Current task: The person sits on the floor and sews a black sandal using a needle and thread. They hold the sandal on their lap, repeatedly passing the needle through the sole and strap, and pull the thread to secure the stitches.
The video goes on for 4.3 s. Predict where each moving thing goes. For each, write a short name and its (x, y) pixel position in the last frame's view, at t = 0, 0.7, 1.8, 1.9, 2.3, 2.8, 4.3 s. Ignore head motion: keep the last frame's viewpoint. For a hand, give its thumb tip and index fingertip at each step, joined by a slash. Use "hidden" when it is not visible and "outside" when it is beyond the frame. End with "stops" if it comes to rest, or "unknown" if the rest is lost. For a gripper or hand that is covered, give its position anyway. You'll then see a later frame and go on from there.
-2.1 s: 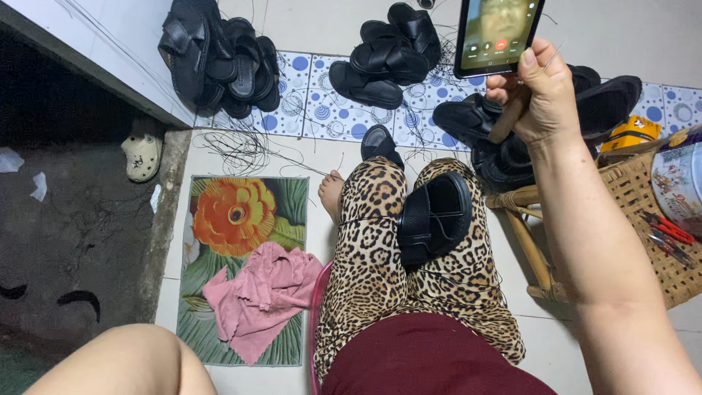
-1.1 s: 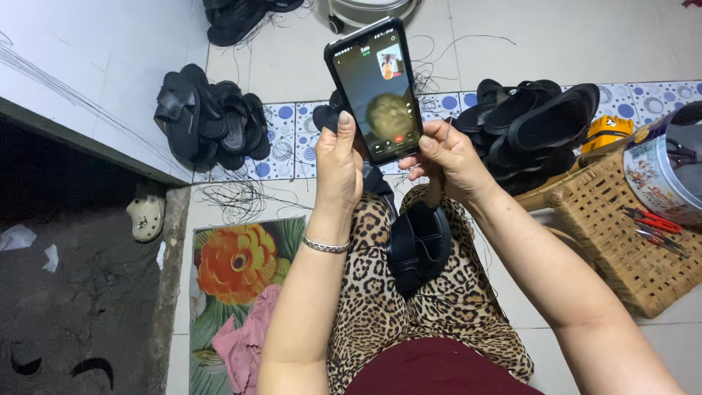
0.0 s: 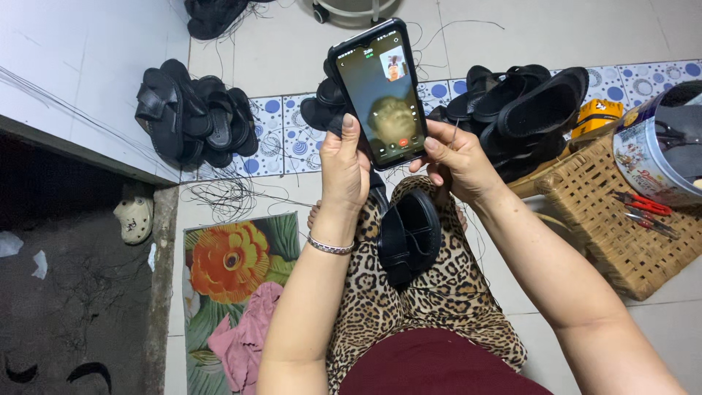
black smartphone: (378, 94) (396, 98) (443, 91) (448, 92) (506, 111) (611, 185) (596, 184)
wooden-handled sewing awl: (444, 187) (455, 185) (477, 185) (480, 186) (520, 206) (620, 259) (482, 248)
left hand: (350, 114)/(355, 113) (357, 135)/(360, 130) (349, 177)/(356, 167) (351, 178)/(357, 167) (347, 178)/(353, 168) (353, 177)/(358, 168) (360, 238)/(358, 235)
right hand: (425, 139)/(415, 120) (438, 140)/(429, 122) (471, 138)/(465, 121) (476, 139)/(470, 122) (528, 156)/(526, 143) (636, 217)/(637, 214) (471, 228)/(468, 194)

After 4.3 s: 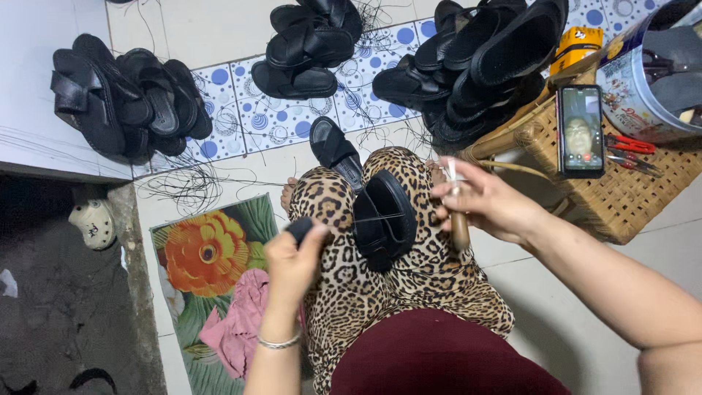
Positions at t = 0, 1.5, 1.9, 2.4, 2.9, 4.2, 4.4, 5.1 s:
wooden-handled sewing awl: (458, 219) (403, 212) (402, 208) (423, 210) (422, 209) (426, 215) (424, 215) (412, 214)
left hand: (326, 228)/(324, 225) (403, 234)/(373, 175) (387, 226)/(384, 233) (377, 231)/(355, 246) (391, 203)/(380, 191) (394, 204)/(389, 179) (396, 202)/(388, 180) (399, 225)/(378, 227)
right hand: (445, 201)/(440, 160) (405, 211)/(403, 207) (408, 209)/(401, 197) (443, 224)/(407, 207) (454, 213)/(406, 205) (449, 217)/(414, 211) (458, 220)/(420, 211) (419, 220)/(418, 206)

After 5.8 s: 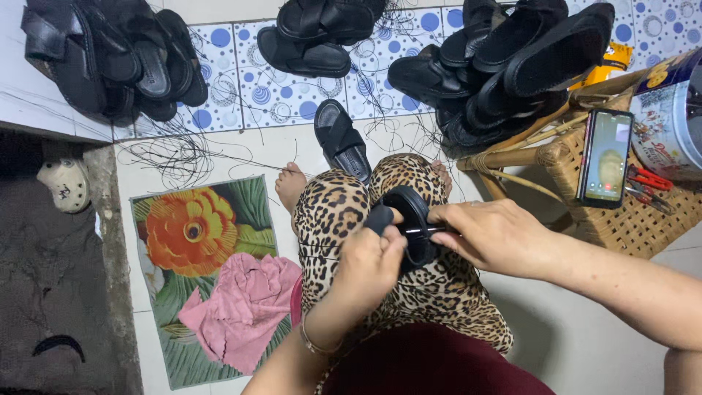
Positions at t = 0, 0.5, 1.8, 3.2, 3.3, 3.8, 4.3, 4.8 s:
black sandal: (405, 227) (408, 229) (401, 212) (401, 212) (401, 212) (401, 212) (406, 228) (405, 230)
wooden-handled sewing awl: (432, 229) (516, 217) hidden (468, 240) (465, 230) (447, 231) (453, 224) (427, 224)
black sewing thread: (404, 234) (410, 233) (405, 248) (415, 240) (421, 237) (339, 243) (353, 242) (372, 240)
left hand: (407, 248)/(404, 248) (389, 220)/(388, 180) (408, 260)/(393, 217) (399, 235)/(387, 210) (407, 253)/(394, 230) (238, 236)/(230, 245) (429, 249)/(399, 188) (427, 247)/(399, 185)
right hand: (439, 237)/(437, 220) (505, 241)/(476, 189) (414, 249)/(409, 245) (429, 237)/(424, 244) (427, 241)/(416, 211) (468, 242)/(430, 226) (485, 236)/(435, 220) (434, 229)/(435, 225)

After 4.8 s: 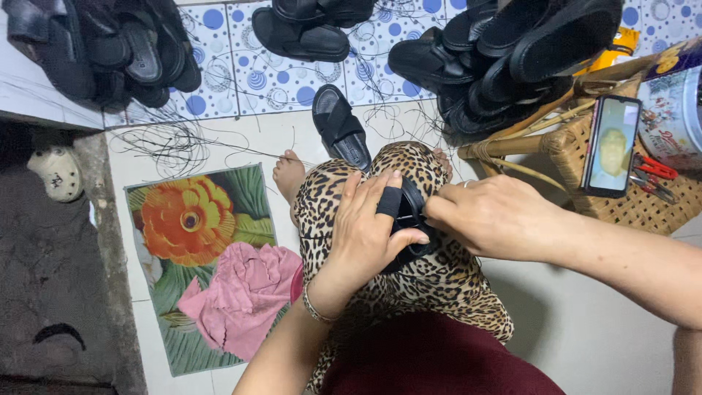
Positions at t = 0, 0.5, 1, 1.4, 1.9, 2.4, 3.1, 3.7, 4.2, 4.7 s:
wooden-handled sewing awl: (430, 216) (429, 218) (439, 220) (447, 222) (441, 220) (434, 218) (493, 207) (491, 242) hidden hidden
black sewing thread: (373, 232) (402, 231) (396, 221) (335, 238) (369, 232) (405, 226) (441, 219) (441, 219) (401, 247) (410, 245)
left hand: (429, 239)/(401, 176) (400, 234)/(401, 229) (354, 211)/(361, 201) (423, 242)/(402, 238) (425, 240)/(405, 256) (397, 256)/(396, 255) (400, 219)/(404, 209) (395, 213)/(387, 189) (395, 243)/(386, 215) (367, 271)/(381, 276)
right hand: (437, 221)/(438, 216) (440, 223)/(445, 218) (587, 180)/(537, 148) (473, 232)/(437, 217) (470, 228)/(434, 218) (435, 226)/(443, 218) (484, 220)/(466, 212) (472, 219)/(469, 238) (418, 255)/(404, 242) (592, 115)/(594, 86)

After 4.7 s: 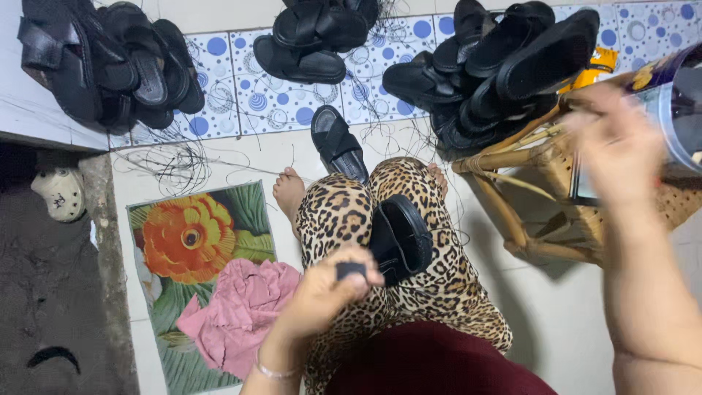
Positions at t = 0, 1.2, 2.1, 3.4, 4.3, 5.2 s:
wooden-handled sewing awl: hidden (465, 218) (443, 234) (431, 227) (479, 225) (621, 107)
black sewing thread: (404, 255) (389, 238) hidden (408, 237) (435, 230) (457, 205)
left hand: (362, 280)/(377, 285) (301, 238)/(310, 241) (423, 257)/(387, 200) (400, 251)/(403, 244) (408, 244)/(399, 205) (378, 276)/(356, 294)
right hand: (568, 129)/(568, 103) (429, 233)/(423, 198) (468, 243)/(426, 225) (434, 234)/(423, 219) (457, 236)/(457, 240) (593, 92)/(596, 93)

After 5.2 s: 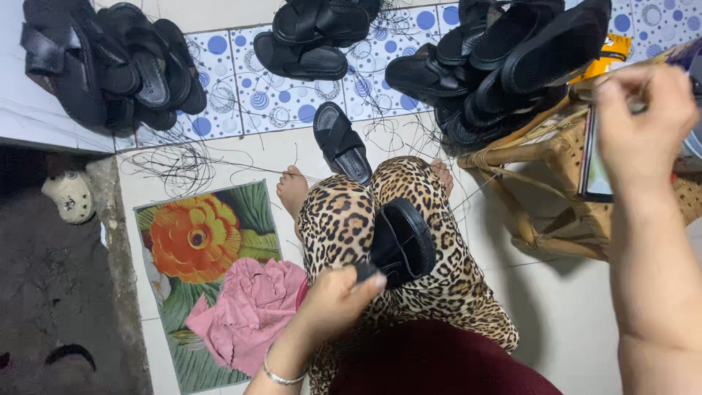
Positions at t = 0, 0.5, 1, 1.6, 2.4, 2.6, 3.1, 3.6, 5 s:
wooden-handled sewing awl: (634, 104) (473, 239) (478, 207) (440, 234) (429, 226) (422, 226) (428, 229) (460, 228) (415, 231)
black sewing thread: (461, 206) (306, 256) (394, 231) (340, 249) (364, 245) (373, 244) (405, 239) (413, 245) (393, 237)
left hand: (380, 278)/(358, 296) (247, 229)/(274, 221) (358, 229)/(340, 217) (237, 248)/(225, 264) (426, 246)/(396, 200) (427, 245)/(397, 197) (417, 266)/(416, 257) (402, 241)/(395, 211) (395, 245)/(366, 214)
right hand: (604, 88)/(607, 90) (442, 252)/(438, 247) (442, 201)/(445, 225) (458, 248)/(424, 226) (450, 231)/(434, 222) (445, 233)/(439, 223) (444, 237)/(426, 219) (515, 229)/(453, 209) (445, 238)/(434, 227)

